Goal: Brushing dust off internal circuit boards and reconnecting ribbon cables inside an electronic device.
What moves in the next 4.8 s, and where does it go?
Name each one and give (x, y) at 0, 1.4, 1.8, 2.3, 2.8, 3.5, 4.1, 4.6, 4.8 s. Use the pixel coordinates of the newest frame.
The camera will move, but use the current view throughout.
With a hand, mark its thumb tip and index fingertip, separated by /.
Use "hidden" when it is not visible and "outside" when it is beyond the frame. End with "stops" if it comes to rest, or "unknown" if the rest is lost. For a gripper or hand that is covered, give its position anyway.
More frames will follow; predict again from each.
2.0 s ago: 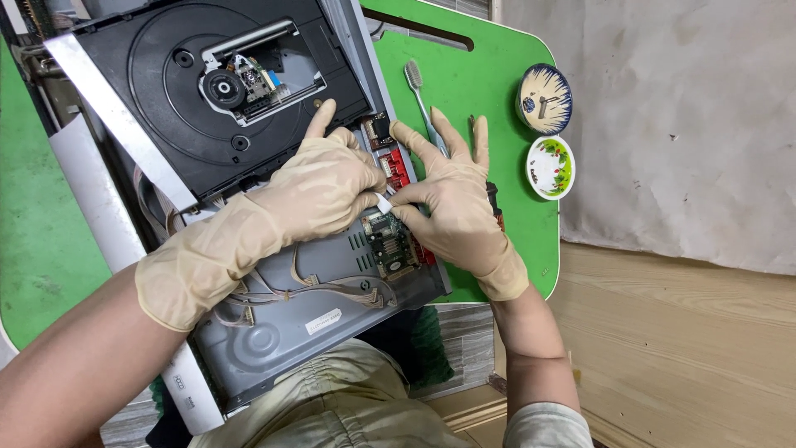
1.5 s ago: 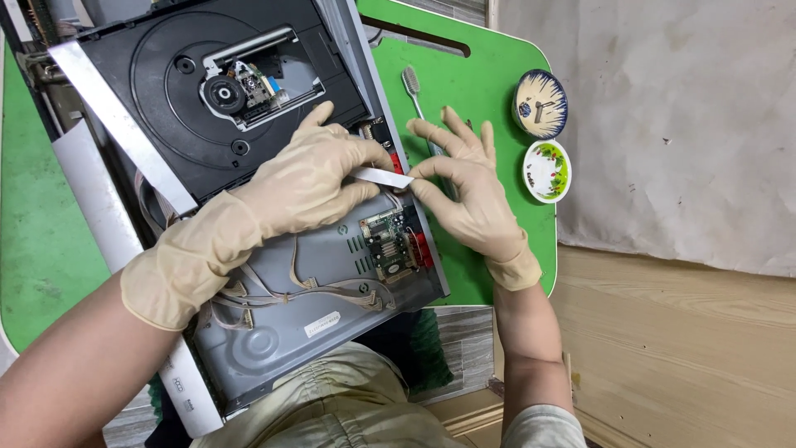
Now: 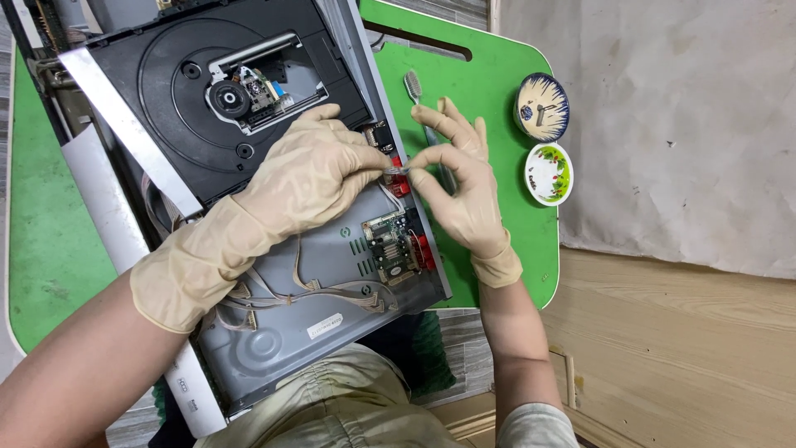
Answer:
white flat ribbon cable: (391, 172) (362, 198) (364, 166) (359, 175) (368, 149) (334, 165) stops
tan ribbon cable with white plug: (298, 264) (298, 264) (298, 264) (298, 264) (298, 264) (298, 264) (317, 211) (323, 167) (315, 175)
black disc drive with silver front: (224, 106) (224, 106) (221, 101) (220, 96) (220, 54) (202, 68) (202, 85) (214, 98) (214, 98)
bundle of grey-pink wires: (318, 291) (318, 291) (318, 291) (318, 291) (318, 291) (318, 291) (318, 291) (318, 291) (352, 234)
left hand: (383, 168)/(389, 171) (361, 189)/(360, 182) (332, 169)/(325, 143) (294, 122)/(305, 89) (268, 102)/(284, 33) (269, 125)/(283, 62) (274, 144)/(292, 96) (259, 194)/(285, 137) (352, 260)/(327, 217)
right hand: (410, 172)/(410, 173) (387, 203)/(379, 182) (414, 183)/(418, 166) (395, 198)/(387, 167) (400, 181)/(395, 169) (359, 196)/(347, 179) (358, 229)/(358, 225) (365, 181)/(363, 181) (369, 191)/(352, 175)

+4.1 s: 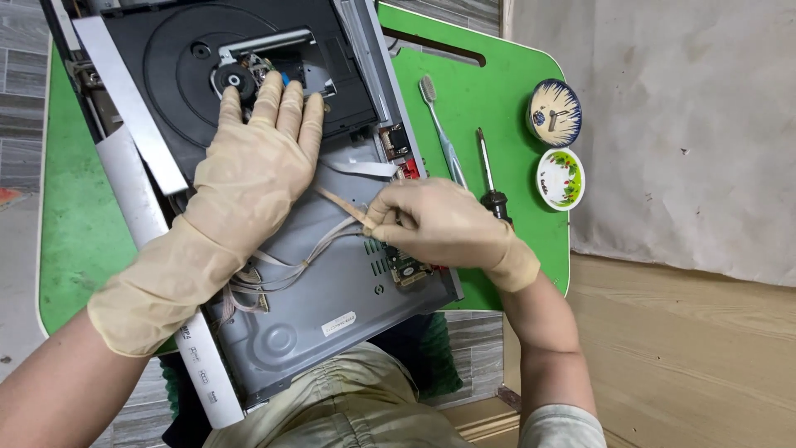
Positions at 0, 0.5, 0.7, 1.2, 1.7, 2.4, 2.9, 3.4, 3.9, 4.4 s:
tan ribbon cable with white plug: (345, 207) (352, 165) (343, 172) (344, 173) (355, 179) (410, 146) (402, 133) (392, 122) (408, 162) (406, 200)
black disc drive with silver front: (231, 87) (243, 101) stops
grey and blue toothbrush: (444, 137) (444, 137) (444, 137) (444, 137) (444, 137) (449, 142) (486, 152) (451, 158) (474, 143) (450, 184)
bundle of grey-pink wires: (318, 248) (318, 248) (369, 233) (364, 265) (360, 294) (335, 289) stops
left hand: (295, 144)/(313, 98) (280, 192)/(307, 138) (367, 258)/(345, 216) (320, 259)/(339, 245) (339, 271)/(340, 252) (397, 143)/(415, 132) (392, 141)/(412, 145) (387, 125)/(410, 121) (404, 162)/(412, 157) (397, 199)/(414, 199)
right hand: (375, 228)/(375, 224) (384, 181)/(381, 181) (387, 191)/(370, 176) (390, 191)/(371, 192) (398, 194)/(375, 171) (452, 169)/(471, 146) (498, 171)/(471, 162) (456, 165)/(452, 160) (474, 152)/(473, 145) (442, 180)/(438, 167)

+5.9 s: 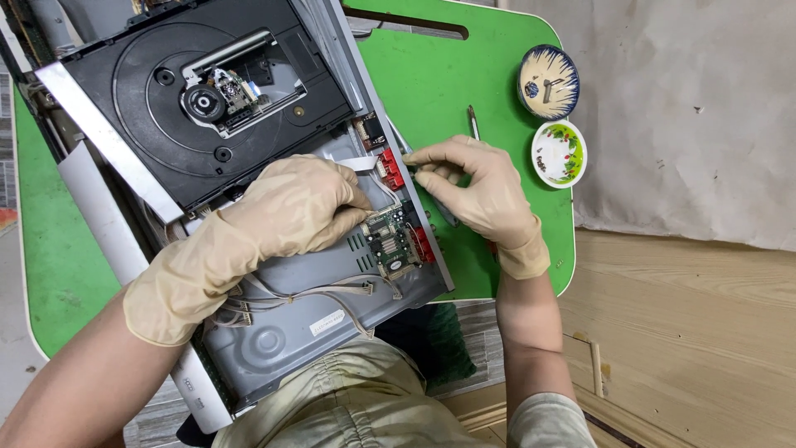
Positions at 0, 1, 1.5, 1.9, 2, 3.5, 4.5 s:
tan ribbon cable with white plug: (367, 213) (374, 210) (374, 214) (372, 213) (372, 213) (318, 199) (318, 199)
bundle of grey-pink wires: (317, 290) (317, 290) (317, 290) (317, 290) (317, 290) (362, 279) (344, 235)
left hand: (370, 213)/(352, 223) (369, 213)/(355, 209) (375, 215)/(359, 211) (369, 214)/(347, 214) (367, 214)/(345, 214) (348, 253)/(342, 264) (340, 238)/(341, 248)
right hand: (418, 176)/(410, 161) (379, 214)/(381, 209) (382, 217)/(382, 211) (380, 213)/(379, 212) (380, 214)/(378, 213) (402, 189)/(388, 174) (396, 207)/(391, 204)

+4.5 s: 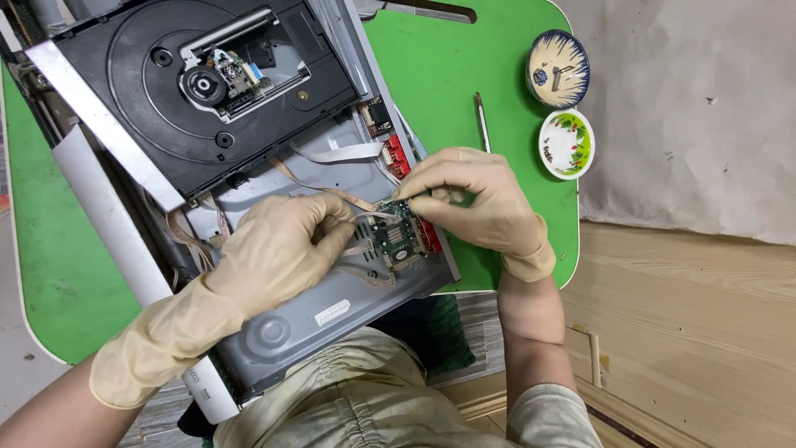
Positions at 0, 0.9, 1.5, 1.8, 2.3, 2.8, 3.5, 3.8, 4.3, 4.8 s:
bundle of grey-pink wires: (352, 227) (348, 225) (358, 255) (348, 257) (343, 247) (337, 245) (351, 258) (351, 263) (339, 260) (339, 256)
left hand: (346, 229)/(346, 239) (345, 250)/(338, 230) (330, 289)/(327, 283) (304, 302)/(321, 298) (329, 298)/(330, 288) (326, 291)/(330, 286) (320, 298)/(330, 283) (318, 297)/(329, 285) (313, 291)/(321, 281) (316, 277)/(318, 277)
right hand: (404, 198)/(399, 194) (395, 215)/(385, 208) (381, 225)/(375, 230) (374, 223)/(367, 229) (371, 222)/(365, 220) (367, 219)/(361, 217) (392, 247)/(384, 245) (397, 261)/(395, 258) (391, 226)/(382, 228) (402, 214)/(400, 213)

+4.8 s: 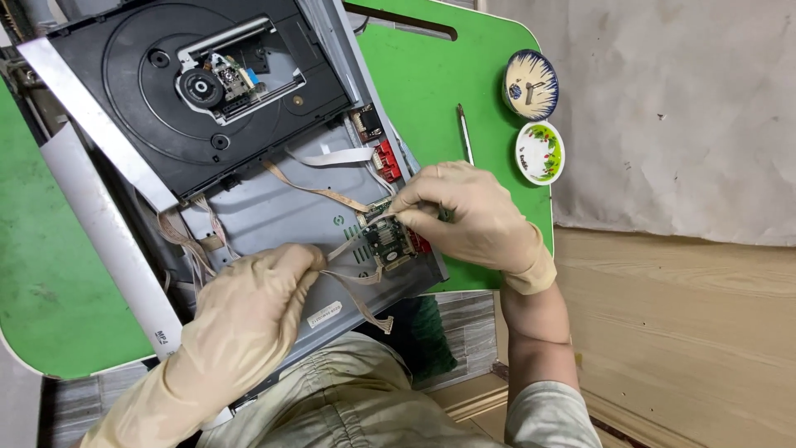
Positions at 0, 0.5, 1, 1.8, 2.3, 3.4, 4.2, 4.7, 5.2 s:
bundle of grey-pink wires: (338, 250) (347, 232) (341, 230) (345, 230) (346, 229) stops
left hand: (311, 274)/(312, 275) (335, 249)/(325, 240) (326, 250)/(332, 248) (335, 252)/(335, 257) (334, 248)/(330, 259) (333, 248)/(330, 256) (334, 249)/(334, 257) (334, 252)/(325, 258) (341, 241)/(332, 227)
right hand: (395, 212)/(394, 210) (382, 206)/(379, 204) (392, 203)/(381, 199) (388, 222)/(381, 218) (387, 222)/(385, 221) (388, 224)/(387, 223) (388, 227)/(383, 224) (385, 216)/(383, 220) (402, 236)/(385, 212)

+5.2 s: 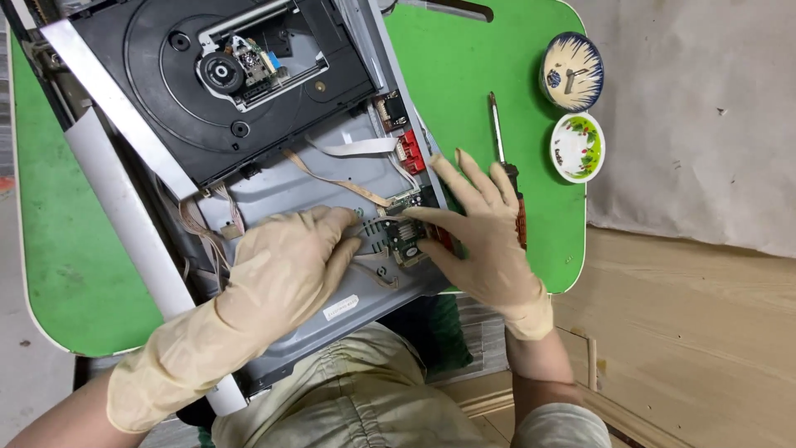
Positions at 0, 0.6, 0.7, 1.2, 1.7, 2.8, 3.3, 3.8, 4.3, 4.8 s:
bundle of grey-pink wires: (367, 223) (368, 228) (368, 224) (372, 228) (376, 230) (329, 248) (342, 226) (341, 225) (317, 261) (325, 257)
left hand: (356, 238)/(348, 223) (358, 258)/(348, 248) (359, 258)/(347, 249) (362, 266)/(357, 258) (377, 245)/(387, 212) (311, 271)/(298, 244) (326, 235)/(317, 235) (322, 238)/(313, 227) (242, 240)/(203, 155) (292, 247)/(294, 237)
right hand: (419, 235)/(403, 210) (412, 223)/(403, 220) (415, 222)/(407, 222) (465, 190)/(471, 147) (453, 187)/(457, 148) (390, 226)/(383, 226) (409, 207)/(387, 188) (403, 185)/(403, 194) (386, 232)/(359, 230) (406, 227)/(386, 225)

